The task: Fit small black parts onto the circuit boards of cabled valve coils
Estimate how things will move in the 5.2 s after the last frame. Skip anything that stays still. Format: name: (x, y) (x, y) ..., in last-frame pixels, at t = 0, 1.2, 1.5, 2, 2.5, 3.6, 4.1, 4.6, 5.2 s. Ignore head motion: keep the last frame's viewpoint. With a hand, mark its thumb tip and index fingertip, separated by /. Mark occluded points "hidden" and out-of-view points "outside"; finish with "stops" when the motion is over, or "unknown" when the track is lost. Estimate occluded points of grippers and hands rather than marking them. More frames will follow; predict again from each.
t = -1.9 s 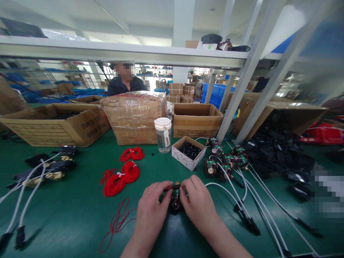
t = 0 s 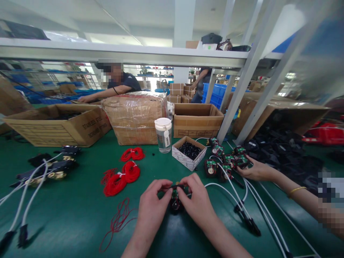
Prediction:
left hand: (170, 189)/(172, 186) (169, 190)/(172, 188) (168, 192)/(172, 188) (167, 206)/(171, 189) (172, 210)/(170, 189) (162, 221)/(165, 188) unknown
right hand: (181, 189)/(179, 188) (185, 189)/(180, 188) (187, 194)/(180, 187) (189, 206)/(180, 187) (187, 210)/(181, 187) (195, 178)/(192, 169) (191, 154)/(187, 154) (191, 146)/(189, 151) (197, 200)/(192, 196)

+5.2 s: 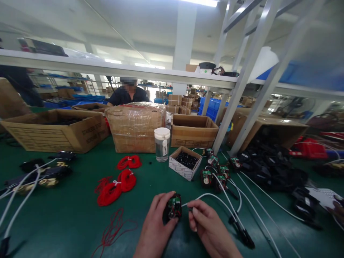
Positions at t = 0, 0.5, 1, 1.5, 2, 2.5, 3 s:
small black plastic part: (190, 209) (187, 212) (187, 207) (184, 212) (182, 212) (178, 209) hidden
right hand: (193, 209)/(189, 205) (189, 213)/(186, 210) (189, 206)/(190, 205) (186, 212)/(186, 205) (183, 212)/(183, 211) (179, 211)/(180, 213) (177, 207)/(181, 210)

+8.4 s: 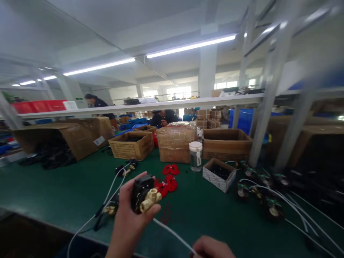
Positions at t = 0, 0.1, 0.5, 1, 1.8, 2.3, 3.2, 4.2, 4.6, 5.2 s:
valve coil with brass fitting and white cable: (145, 194) (171, 194) (211, 198) (216, 203) (214, 205) (216, 205) stops
left hand: (157, 201)/(140, 177) (182, 200)/(168, 180) (208, 208)/(212, 192) (214, 212)/(217, 201) (208, 213)/(212, 195) (211, 218)/(209, 192) (177, 218)/(179, 222) (199, 205)/(201, 206) (196, 205)/(198, 204) (198, 201)/(210, 210)

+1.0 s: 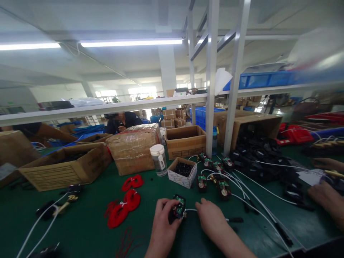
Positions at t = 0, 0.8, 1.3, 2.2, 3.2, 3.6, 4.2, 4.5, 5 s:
left hand: (177, 218)/(179, 204) (173, 220)/(176, 199) (176, 225)/(172, 197) (138, 245)/(141, 248) (156, 222)/(158, 222) (155, 221)/(159, 218) (156, 216)/(171, 220) (168, 217)/(170, 220) (178, 217)/(178, 218)
right hand: (205, 212)/(198, 212) (212, 210)/(207, 207) (193, 212)/(191, 214) (196, 217)/(191, 208) (167, 228)/(164, 233) (173, 224)/(171, 224) (176, 218)/(173, 221) (178, 217)/(175, 218) (183, 217)/(181, 216)

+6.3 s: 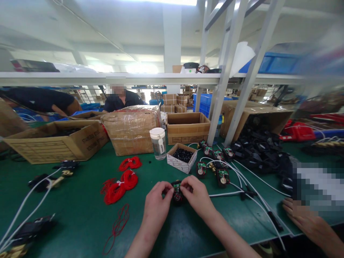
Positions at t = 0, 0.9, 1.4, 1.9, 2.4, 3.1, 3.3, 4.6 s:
left hand: (174, 190)/(174, 192) (172, 184)/(174, 187) (173, 184)/(173, 183) (172, 186)/(173, 183) (172, 183)/(173, 183) (171, 184)/(174, 183) (172, 184)/(174, 184) (173, 184)/(174, 186)
right hand: (183, 188)/(181, 190) (185, 183)/(182, 186) (184, 184)/(182, 184) (183, 184)/(181, 185) (183, 184)/(182, 185) (183, 183)/(182, 185) (183, 184)/(182, 184) (185, 185)/(180, 182)

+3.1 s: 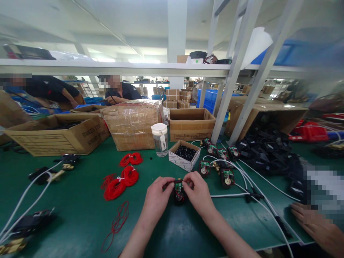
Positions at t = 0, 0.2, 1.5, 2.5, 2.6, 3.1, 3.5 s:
left hand: (173, 184)/(176, 182) (174, 183)/(176, 183) (175, 183)/(176, 185) (177, 201)/(174, 182) (177, 202)/(174, 182) (179, 207)/(172, 181) (179, 207)/(173, 181)
right hand: (186, 183)/(184, 184) (185, 183)/(184, 184) (187, 184)/(182, 182) (188, 200)/(182, 181) (191, 196)/(186, 177) unknown

